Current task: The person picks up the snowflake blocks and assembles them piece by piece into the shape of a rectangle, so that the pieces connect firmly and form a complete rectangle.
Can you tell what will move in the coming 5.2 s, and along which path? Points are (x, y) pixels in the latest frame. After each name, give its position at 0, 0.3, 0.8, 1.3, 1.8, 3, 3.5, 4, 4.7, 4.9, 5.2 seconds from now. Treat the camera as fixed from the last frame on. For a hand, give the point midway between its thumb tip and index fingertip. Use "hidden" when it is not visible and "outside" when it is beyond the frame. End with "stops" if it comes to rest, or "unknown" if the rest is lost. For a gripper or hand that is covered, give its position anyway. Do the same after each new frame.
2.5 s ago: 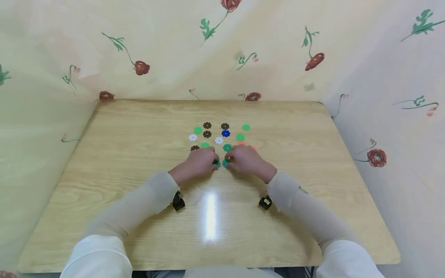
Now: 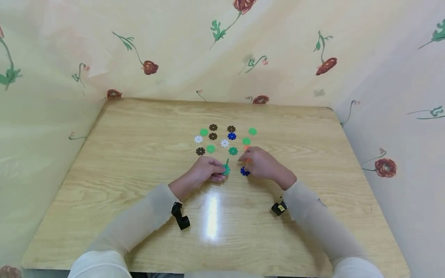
blue snowflake block: (245, 171) (244, 171) (230, 154) (229, 157) (231, 156) (228, 160) stops
right hand: (248, 165) (252, 172) (238, 154) (237, 155) (238, 153) (236, 157) (235, 158) (234, 159) (235, 157) (238, 152) (242, 150)

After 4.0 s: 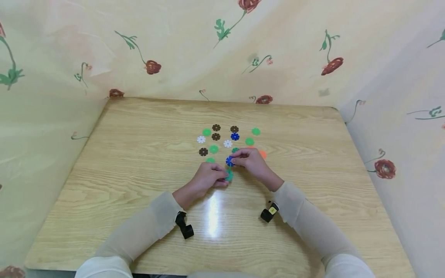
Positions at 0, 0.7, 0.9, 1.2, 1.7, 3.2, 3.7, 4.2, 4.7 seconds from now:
teal snowflake block: (229, 176) (228, 176) (229, 176) (228, 177) (228, 176) (227, 181) (227, 183) (230, 184) (230, 186)
teal snowflake block: (229, 169) (228, 169) (230, 169) (229, 169) (230, 169) (229, 174) (229, 175) (231, 177) (231, 179)
teal snowflake block: (235, 150) (235, 150) (235, 150) (235, 150) (235, 151) (231, 158) (231, 160) stops
orange snowflake block: hidden hidden hidden (249, 161) (249, 161) (249, 161) (249, 161) (240, 160) (233, 153)
left hand: (236, 175) (235, 165) (236, 165) (235, 166) (236, 165) (236, 167) (237, 167) stops
right hand: (238, 160) (238, 158) (241, 153) (245, 151) (243, 153) (236, 158) (252, 154) (249, 158) (241, 150)

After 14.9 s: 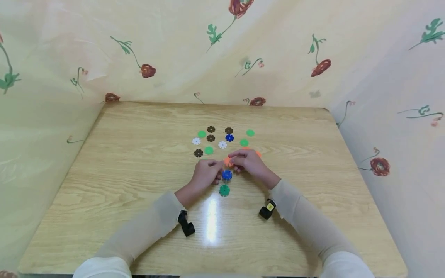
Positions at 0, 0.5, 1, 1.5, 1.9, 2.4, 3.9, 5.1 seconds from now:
teal snowflake block: (225, 191) (224, 193) (223, 194) (224, 194) (222, 195) (220, 197) stops
teal snowflake block: (226, 183) (225, 186) (225, 186) (225, 186) (224, 187) (222, 189) stops
orange snowflake block: (258, 154) (257, 154) (256, 155) (248, 152) (232, 156) (228, 162) stops
light green snowflake block: hidden (256, 167) (256, 167) (256, 167) (256, 167) hidden (250, 159) (226, 155)
right hand: (236, 159) (246, 151) (262, 156) (255, 155) (240, 156) (235, 159) (254, 165) (233, 153)

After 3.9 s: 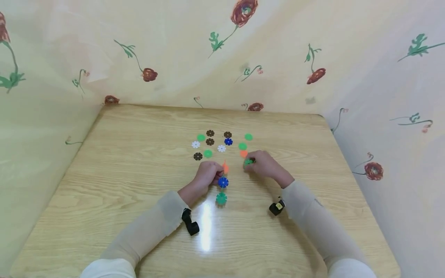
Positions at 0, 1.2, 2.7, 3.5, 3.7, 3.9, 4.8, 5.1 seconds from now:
teal snowflake block: (221, 198) (222, 202) (220, 205) (224, 208) (220, 209) (215, 208) (213, 211) (211, 210)
teal snowflake block: (222, 191) (223, 194) (222, 196) (225, 200) (222, 201) (217, 201) stops
blue snowflake block: (223, 182) (224, 185) (223, 188) (226, 191) (223, 193) (220, 192) stops
teal snowflake block: (225, 175) (226, 178) (224, 181) (227, 185) (224, 186) (222, 185) stops
orange snowflake block: (225, 169) (226, 172) (225, 174) (227, 177) (226, 178) (224, 178) stops
light green snowflake block: (248, 161) (225, 158) (228, 161) (228, 163) stops
light green snowflake block: (243, 146) (243, 146) (243, 146) (236, 145) (231, 151) (230, 156) stops
right hand: (252, 168) (232, 155) (249, 145) (243, 147) (238, 153) (237, 156) (235, 161) (234, 160)

